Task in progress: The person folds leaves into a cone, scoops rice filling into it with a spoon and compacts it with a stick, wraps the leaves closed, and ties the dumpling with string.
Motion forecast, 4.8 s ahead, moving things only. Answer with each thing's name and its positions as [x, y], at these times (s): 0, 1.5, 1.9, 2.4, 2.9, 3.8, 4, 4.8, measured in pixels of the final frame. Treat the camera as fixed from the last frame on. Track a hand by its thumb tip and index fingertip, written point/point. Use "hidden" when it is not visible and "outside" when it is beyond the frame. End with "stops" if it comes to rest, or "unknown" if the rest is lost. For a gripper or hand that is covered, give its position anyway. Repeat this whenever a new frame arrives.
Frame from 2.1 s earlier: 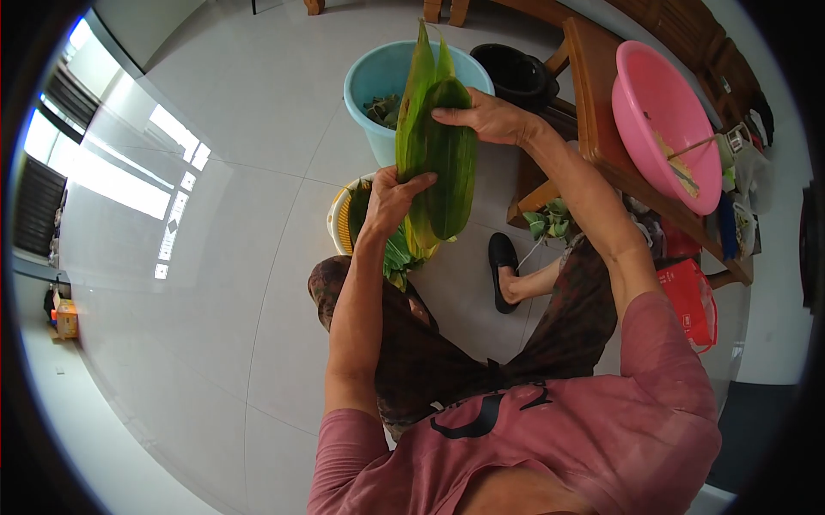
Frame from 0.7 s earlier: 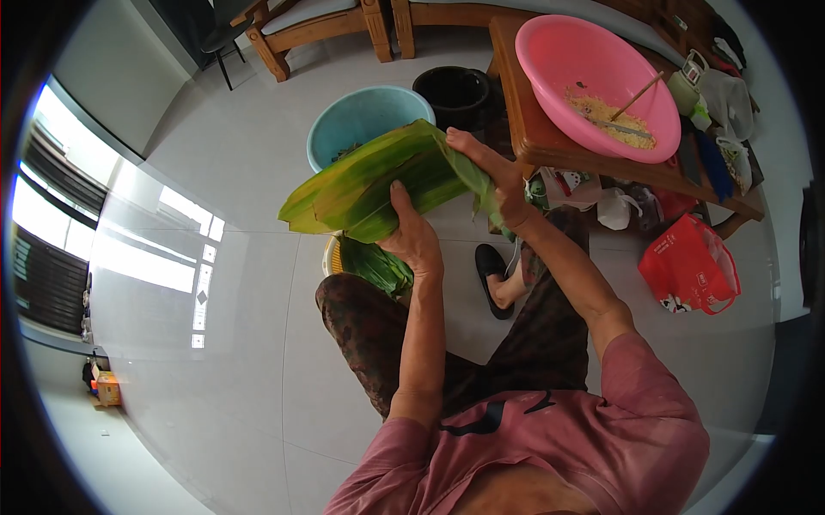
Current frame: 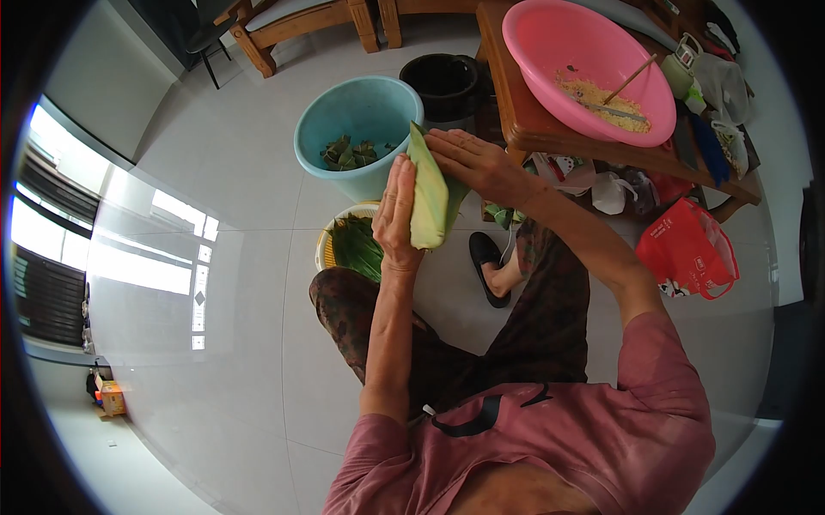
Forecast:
stack of large green bamboo leaves: [432, 191] [422, 209] [454, 216] [461, 220] [449, 187] [446, 124] [429, 123] [417, 131]
left hand: [420, 184]/[410, 162] [414, 203]/[399, 179] [429, 216]/[434, 190] [435, 224]/[439, 197] [436, 209]/[403, 158] [425, 187]/[427, 157] [447, 181]/[454, 162] [445, 191]/[446, 187]
right hand: [453, 169]/[429, 149] [445, 184]/[421, 163] [447, 187]/[424, 166] [447, 191]/[431, 169] [448, 187]/[434, 163] [455, 137]/[441, 143] [445, 146]/[437, 150] [457, 136]/[450, 120]

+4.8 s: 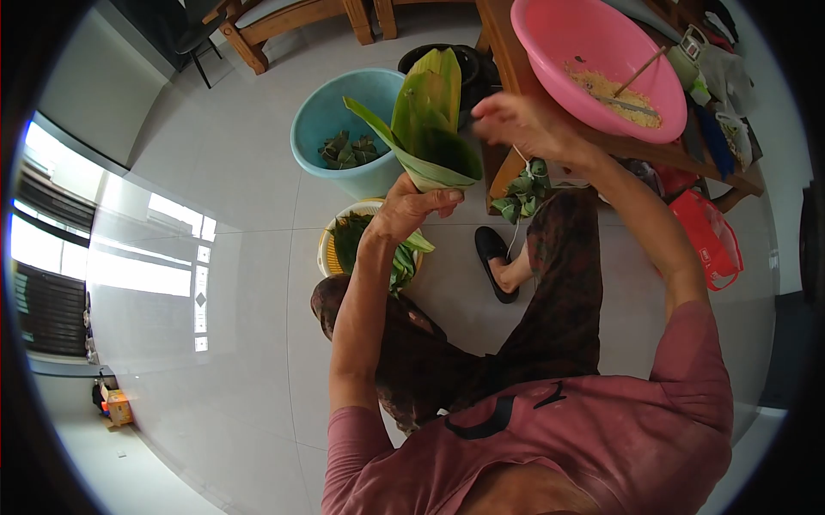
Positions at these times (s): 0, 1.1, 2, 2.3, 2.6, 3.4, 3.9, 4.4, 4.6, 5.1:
stack of large green bamboo leaves: [429, 129] [409, 138] [419, 149] [402, 144] [410, 143] [412, 143] [342, 185] [354, 202] [350, 209] [388, 221]
shorter green bamboo leaf: hidden hidden hidden hidden hidden hidden [401, 214] [425, 194] [421, 184] [437, 187]
left hand: [462, 194]/[462, 188] [443, 193]/[445, 188] [444, 197]/[471, 178] [451, 191]/[453, 185] [456, 192]/[456, 176] [458, 192]/[443, 169] [396, 176]/[368, 143] [406, 194]/[381, 157] [403, 206]/[389, 178] [387, 199]/[396, 183]
right hand: [474, 134]/[465, 116] [410, 103]/[413, 72] [418, 168]/[412, 160] [444, 153]/[442, 119] [454, 220]/[434, 187] [430, 187]/[432, 186] [419, 200]/[394, 192] [432, 183]/[407, 173] [426, 183]/[404, 174] [435, 182]/[420, 179]

